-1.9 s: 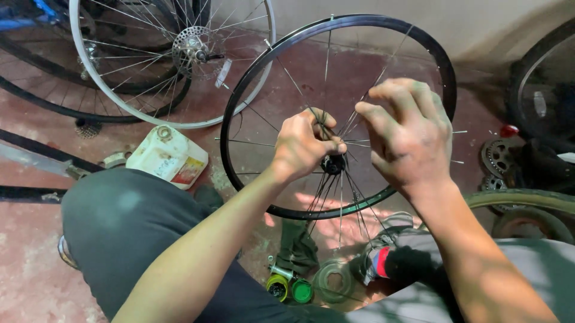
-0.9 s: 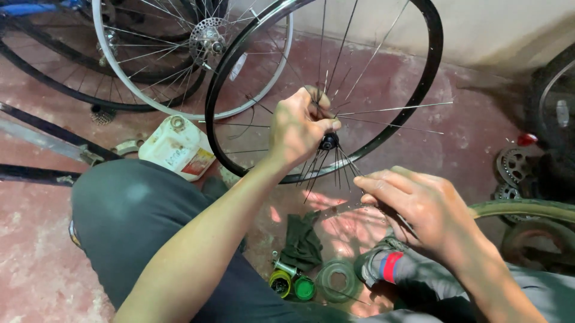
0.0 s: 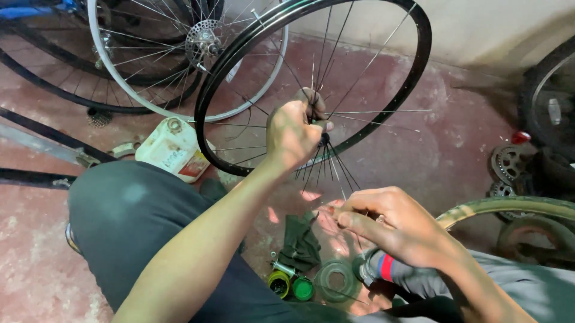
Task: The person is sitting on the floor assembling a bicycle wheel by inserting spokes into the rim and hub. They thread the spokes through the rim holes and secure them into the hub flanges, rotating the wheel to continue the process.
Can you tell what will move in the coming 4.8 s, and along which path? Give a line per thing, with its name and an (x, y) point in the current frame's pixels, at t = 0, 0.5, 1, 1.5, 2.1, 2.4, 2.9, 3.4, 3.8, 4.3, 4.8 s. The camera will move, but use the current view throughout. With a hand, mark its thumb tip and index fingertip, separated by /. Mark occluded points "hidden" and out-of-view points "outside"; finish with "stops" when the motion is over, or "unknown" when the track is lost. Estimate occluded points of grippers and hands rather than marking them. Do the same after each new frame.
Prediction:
partly laced black bicycle wheel with hub and spokes: (314, 94) (334, 101) (331, 96) (348, 95) (370, 90) (372, 91) (358, 93) (350, 103) (363, 105) (361, 111) (352, 116)
left hand: (323, 128)/(321, 117) (339, 130)/(327, 122) (332, 115)/(318, 107) (333, 123)/(314, 109) (335, 125)/(315, 109) (341, 121)/(314, 111) (334, 113)/(308, 105) (332, 118)/(320, 108) (347, 124)/(333, 118) stops
right hand: (346, 216)/(346, 226) (338, 179)/(332, 171) (372, 180)/(354, 177) (332, 191)/(311, 192) (358, 161)/(340, 159) (344, 167)/(339, 168) (364, 166)/(372, 157) (404, 149)/(400, 140) (373, 160)/(364, 149) (365, 165)/(361, 162) (375, 163)/(371, 164)

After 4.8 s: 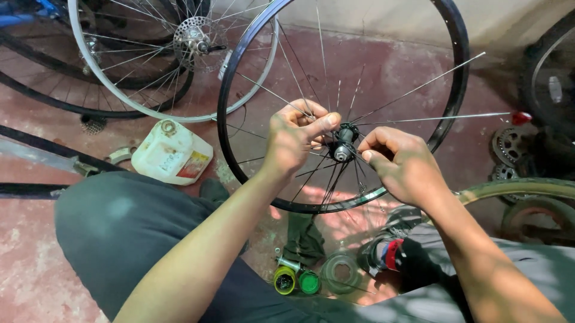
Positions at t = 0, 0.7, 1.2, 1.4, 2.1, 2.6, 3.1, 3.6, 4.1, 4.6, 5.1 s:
partly laced black bicycle wheel with hub and spokes: (342, 108) (321, 106) (321, 111) (320, 116) (329, 134) (336, 134) (333, 134) (326, 130) (332, 136) (349, 133) (374, 131)
left hand: (336, 115)/(323, 115) (326, 121)/(317, 116) (332, 123)/(322, 121) (335, 128)/(323, 125) (347, 150)/(331, 143) (351, 157)/(336, 149) (351, 157)/(335, 149) (346, 146)/(336, 143) (342, 157)/(326, 151) (307, 107)/(276, 62) (343, 154)/(335, 94)
right hand: (368, 156)/(364, 156) (394, 162)/(399, 158) (368, 159)/(360, 151) (389, 153)/(381, 133) (360, 132)/(357, 117) (349, 131)/(361, 118) (349, 125)/(364, 132) (386, 105)/(381, 133) (413, 92)/(403, 121) (401, 93)/(401, 117) (409, 91)/(401, 112)

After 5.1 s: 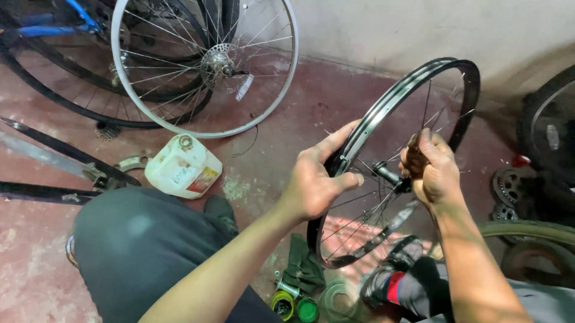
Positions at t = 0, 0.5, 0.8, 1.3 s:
partly laced black bicycle wheel with hub and spokes: (392, 163) (372, 159) (362, 160) (351, 167)
left hand: (364, 185)/(359, 127) (368, 178)/(364, 142) (363, 161)/(345, 151) (341, 167)/(345, 147)
right hand: (425, 127)/(416, 146) (392, 149)/(389, 157) (378, 153)/(380, 160) (370, 156)/(373, 165)

